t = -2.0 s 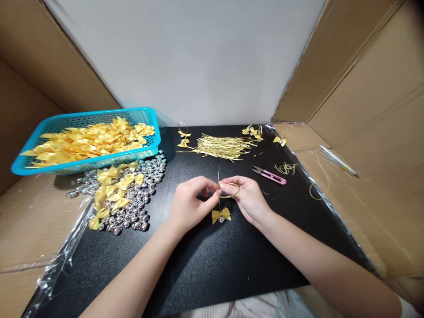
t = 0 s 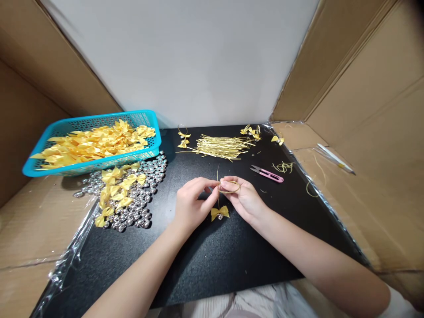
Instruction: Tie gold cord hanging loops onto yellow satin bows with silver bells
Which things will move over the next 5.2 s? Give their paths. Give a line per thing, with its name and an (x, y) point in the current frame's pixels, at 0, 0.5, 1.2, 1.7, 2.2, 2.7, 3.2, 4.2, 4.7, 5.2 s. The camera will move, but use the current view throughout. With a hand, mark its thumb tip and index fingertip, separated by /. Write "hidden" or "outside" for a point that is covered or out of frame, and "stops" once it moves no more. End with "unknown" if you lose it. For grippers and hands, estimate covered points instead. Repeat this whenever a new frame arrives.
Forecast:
left hand: (217, 187)/(219, 189) (217, 186)/(219, 189) (215, 185)/(218, 188) (217, 188)/(219, 188) (215, 189)/(219, 187) (213, 186)/(214, 195) (215, 195)/(216, 199) (209, 191)/(210, 197) (211, 193)/(209, 199) (214, 195)/(211, 197)
right hand: (222, 183)/(226, 181) (221, 182)/(228, 180) (217, 188)/(227, 183) (218, 186)/(226, 184) (220, 186)/(227, 183) (215, 191)/(224, 187) (214, 195)/(220, 192) (223, 187)/(218, 184) (219, 191)/(217, 197) (220, 192)/(220, 196)

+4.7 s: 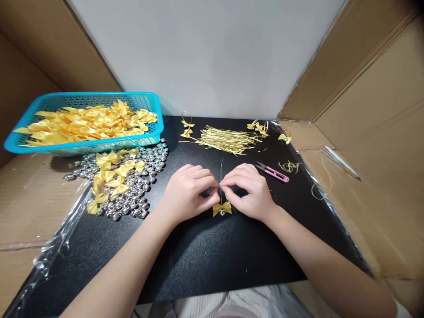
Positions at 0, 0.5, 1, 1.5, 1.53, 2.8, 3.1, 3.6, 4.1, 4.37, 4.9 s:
left hand: (216, 186)/(213, 193) (219, 189)/(215, 191) (219, 187)/(216, 191) (217, 190)/(215, 197) (217, 190)/(215, 198) (219, 191)/(218, 197) (218, 189)/(216, 195) (219, 191)/(217, 198) (206, 172)/(208, 181) (224, 185)/(222, 191) (218, 190)/(216, 197)
right hand: (225, 186)/(222, 192) (225, 186)/(225, 191) (224, 185)/(226, 190) (236, 180)/(230, 176) (233, 183)/(228, 178) (226, 185)/(228, 192) (223, 188)/(221, 185) (222, 187)/(221, 193) (225, 180)/(225, 181) (224, 181)/(223, 186) (224, 186)/(223, 191)

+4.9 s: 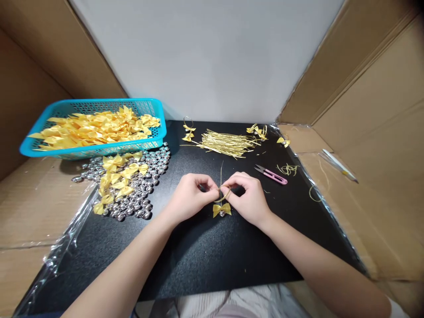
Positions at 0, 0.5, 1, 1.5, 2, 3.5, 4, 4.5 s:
left hand: (217, 192)/(216, 198) (217, 197)/(215, 202) (222, 198)/(222, 203) (222, 199)/(220, 207) (223, 199)/(219, 208) (224, 198)/(221, 204) (221, 195)/(219, 202) (225, 196)/(220, 202)
right hand: (224, 188)/(223, 193) (224, 196)/(222, 199) (227, 195)/(225, 201) (227, 197)/(224, 199) (226, 194)/(224, 201) stops

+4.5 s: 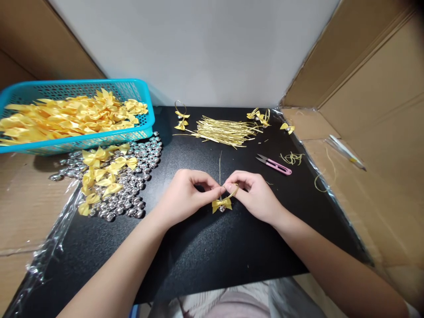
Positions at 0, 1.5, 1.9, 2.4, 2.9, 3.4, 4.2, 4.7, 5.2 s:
yellow satin bow with silver bell and gold cord: (222, 204) (222, 204) (221, 194) (223, 185) stops
left hand: (224, 191)/(220, 197) (219, 207)/(213, 204) (219, 197)/(214, 201) (225, 193)/(214, 186) (223, 189)/(221, 190) (222, 187)/(225, 197) (222, 188)/(225, 195) (230, 193)/(227, 195) (228, 188)/(225, 193)

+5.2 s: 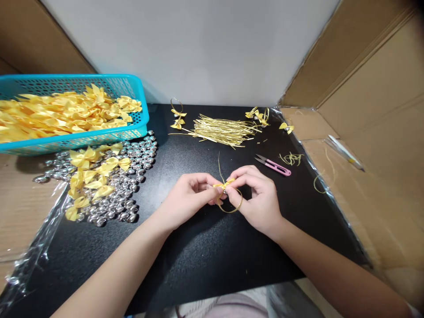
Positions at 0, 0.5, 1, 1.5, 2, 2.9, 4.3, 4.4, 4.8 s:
left hand: (227, 191)/(223, 196) (230, 193)/(226, 196) (227, 191)/(222, 196) (227, 191)/(221, 194) (226, 193)/(220, 197) (223, 184)/(221, 190) (221, 185)/(216, 193) (221, 185)/(215, 193) (222, 189)/(218, 196)
right hand: (229, 188)/(229, 196) (230, 187)/(232, 196) (230, 186)/(229, 193) (232, 183)/(232, 188) (240, 188)/(232, 171) (225, 189)/(218, 169) (221, 193)/(228, 193) (222, 195)/(229, 189) (222, 189)/(217, 184)

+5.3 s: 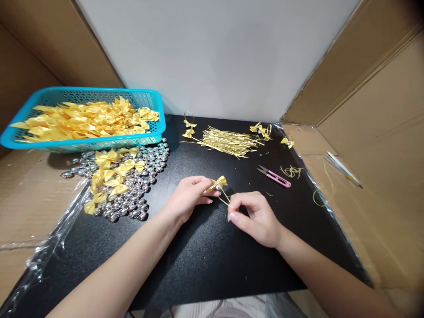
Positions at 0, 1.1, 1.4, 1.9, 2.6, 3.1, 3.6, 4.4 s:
yellow satin bow with silver bell and gold cord: (219, 184) (210, 173) (209, 171) (209, 169) (209, 169) (210, 171) (216, 175) (217, 174)
left hand: (217, 184)/(215, 189) (208, 172)/(206, 175) (209, 173)/(205, 173) (210, 171)/(207, 171) (210, 172)/(207, 172) (211, 176)/(206, 176) (219, 179)/(210, 182) (219, 178)/(213, 181)
right hand: (228, 215)/(236, 226) (246, 219)/(245, 213) (247, 207)/(254, 202) (249, 211)/(252, 206) (244, 183)/(243, 178) (250, 179)/(248, 174) (219, 202)/(218, 196) (218, 206)/(223, 199)

